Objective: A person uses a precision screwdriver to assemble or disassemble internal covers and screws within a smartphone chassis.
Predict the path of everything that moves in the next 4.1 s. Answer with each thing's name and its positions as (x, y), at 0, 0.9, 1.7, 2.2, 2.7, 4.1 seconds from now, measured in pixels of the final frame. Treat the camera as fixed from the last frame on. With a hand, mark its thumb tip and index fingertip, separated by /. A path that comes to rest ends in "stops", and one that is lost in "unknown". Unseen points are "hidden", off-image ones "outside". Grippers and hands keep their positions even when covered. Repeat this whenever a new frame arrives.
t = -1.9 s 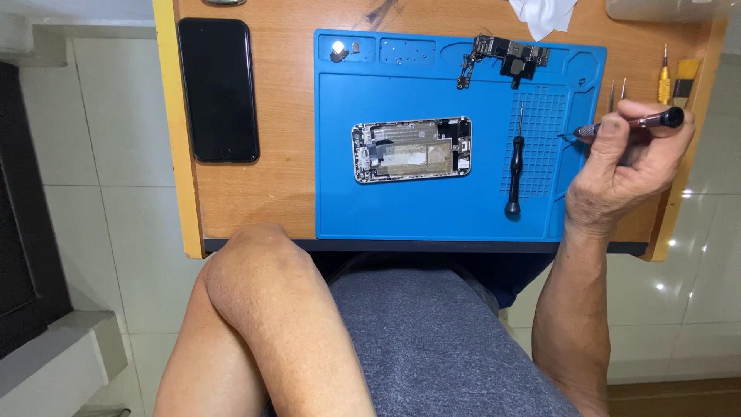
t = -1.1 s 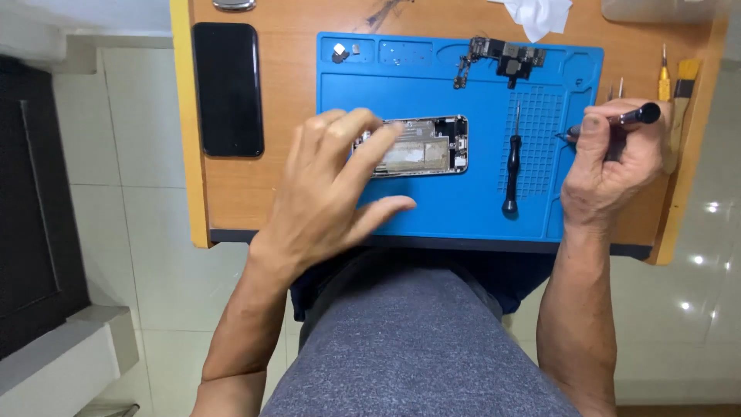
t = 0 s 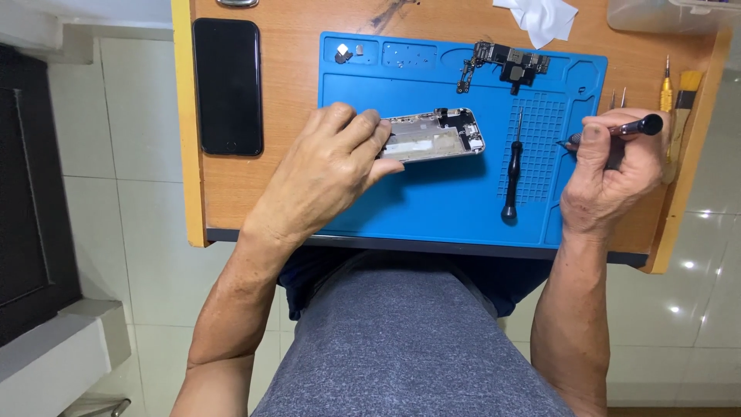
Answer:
open silver smartphone chassis: (421, 137) (412, 146) stops
metallic precision screwdriver with black cap: (613, 133) (610, 137) (544, 107) (524, 113) (524, 113) (516, 113)
left hand: (404, 169)/(387, 125) (399, 181)/(385, 124) (409, 190)/(398, 117) stops
right hand: (599, 121)/(588, 125) (596, 126)/(591, 124) (529, 101)/(584, 54) (505, 109)/(545, 69) (501, 111)/(537, 75) (510, 111)/(517, 78)

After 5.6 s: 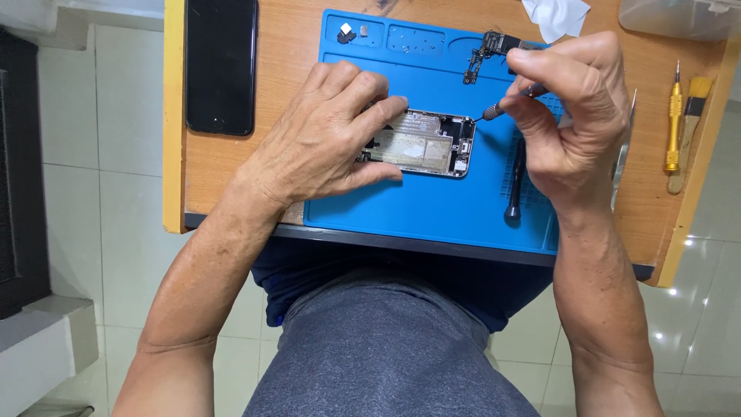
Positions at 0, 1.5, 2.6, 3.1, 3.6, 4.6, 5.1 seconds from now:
right hand: (509, 89)/(519, 57) (509, 88)/(538, 35) (512, 84)/(542, 40) (514, 94)/(533, 49) (510, 92)/(534, 42) (517, 86)/(545, 28) (511, 89)/(543, 30)

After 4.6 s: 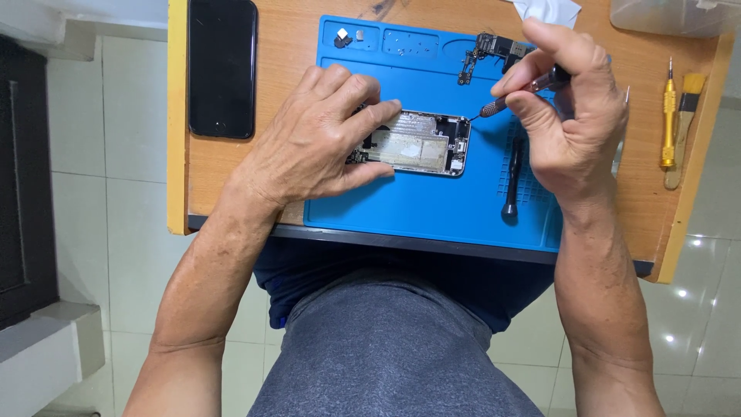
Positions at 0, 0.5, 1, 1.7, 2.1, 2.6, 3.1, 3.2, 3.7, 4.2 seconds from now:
right hand: (509, 86)/(533, 29) (503, 89)/(532, 31) (515, 81)/(547, 28) (514, 78)/(548, 28) (512, 79)/(542, 31) (494, 94)/(528, 52) (505, 79)/(507, 61) (508, 78)/(508, 57) (506, 79)/(519, 37) (514, 86)/(538, 31)

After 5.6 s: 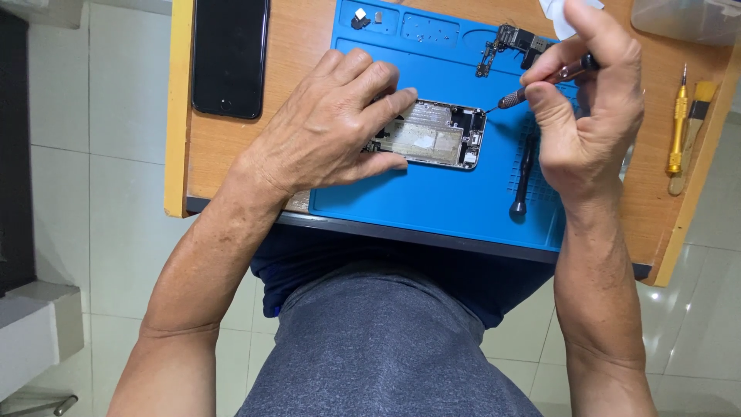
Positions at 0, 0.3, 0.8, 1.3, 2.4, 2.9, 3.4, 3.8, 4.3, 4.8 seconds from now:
right hand: (530, 78)/(577, 14) (519, 77)/(578, 12) (529, 79)/(569, 16) (533, 84)/(564, 28) (540, 84)/(557, 43) (523, 92)/(565, 38) (526, 77)/(554, 44) (520, 79)/(565, 26) (532, 71)/(575, 16) (523, 83)/(575, 12)

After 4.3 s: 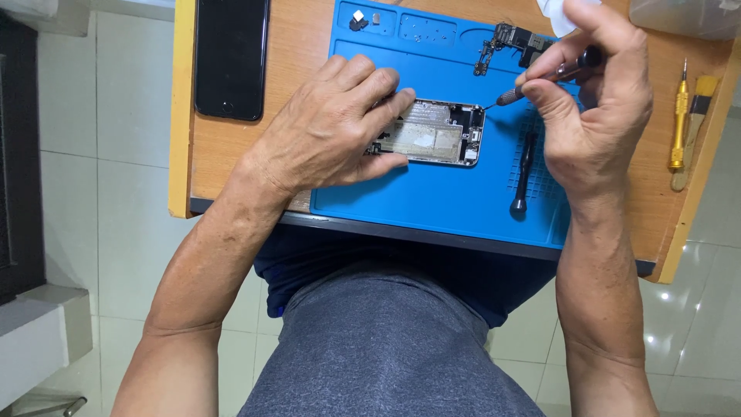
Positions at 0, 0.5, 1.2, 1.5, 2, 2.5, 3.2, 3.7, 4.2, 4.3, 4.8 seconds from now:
metallic precision screwdriver with black cap: (546, 80) (541, 82) (547, 82) (555, 78) (556, 75) (550, 76) (543, 65) (548, 67) (552, 66) (554, 65) (548, 49)
left hand: (409, 162)/(405, 93) (409, 161)/(407, 92) (409, 161)/(405, 93) (411, 159)/(404, 89) (417, 153)/(403, 93) (417, 156)/(405, 90) (418, 156)/(405, 90) (417, 156)/(406, 89) (416, 156)/(406, 89) (416, 157)/(406, 90) (414, 140)/(404, 85)
right hand: (528, 69)/(568, 14) (519, 81)/(568, 10) (529, 76)/(580, 10) (541, 68)/(599, 1) (539, 66)/(596, 1) (532, 68)/(584, 3) (522, 57)/outside (524, 57)/outside (545, 53)/outside (547, 51)/outside (554, 33)/(579, 11)

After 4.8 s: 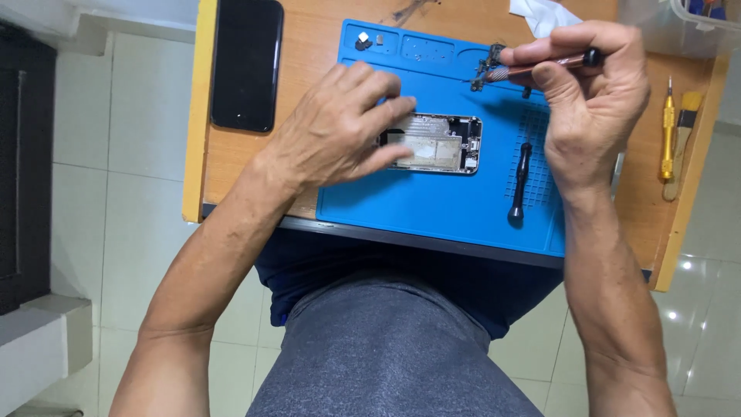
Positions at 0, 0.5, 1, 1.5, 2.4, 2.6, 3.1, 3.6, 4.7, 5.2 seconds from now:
metallic precision screwdriver with black cap: (537, 68) (525, 27) (517, 27) (521, 27) (538, 73) (540, 76) (536, 72) (533, 68) stops
left hand: (415, 151)/(405, 100) (424, 50)/(420, 35) (441, 81)/(437, 45) (454, 88)/(441, 48) (427, 84)/(404, 86) (426, 88)/(403, 89) (433, 104)/(409, 96) (422, 105)/(394, 91) (420, 189)/(424, 115) (421, 186)/(423, 113)
right hand: (542, 54)/(564, 35) (531, 8)/outside (518, 9)/(524, 2) (522, 8)/(528, 1) (534, 47)/(548, 27) (535, 47)/(547, 30) (533, 44)/(540, 24) (519, 52)/(537, 18) (514, 47)/(533, 17) (514, 49)/(530, 27)

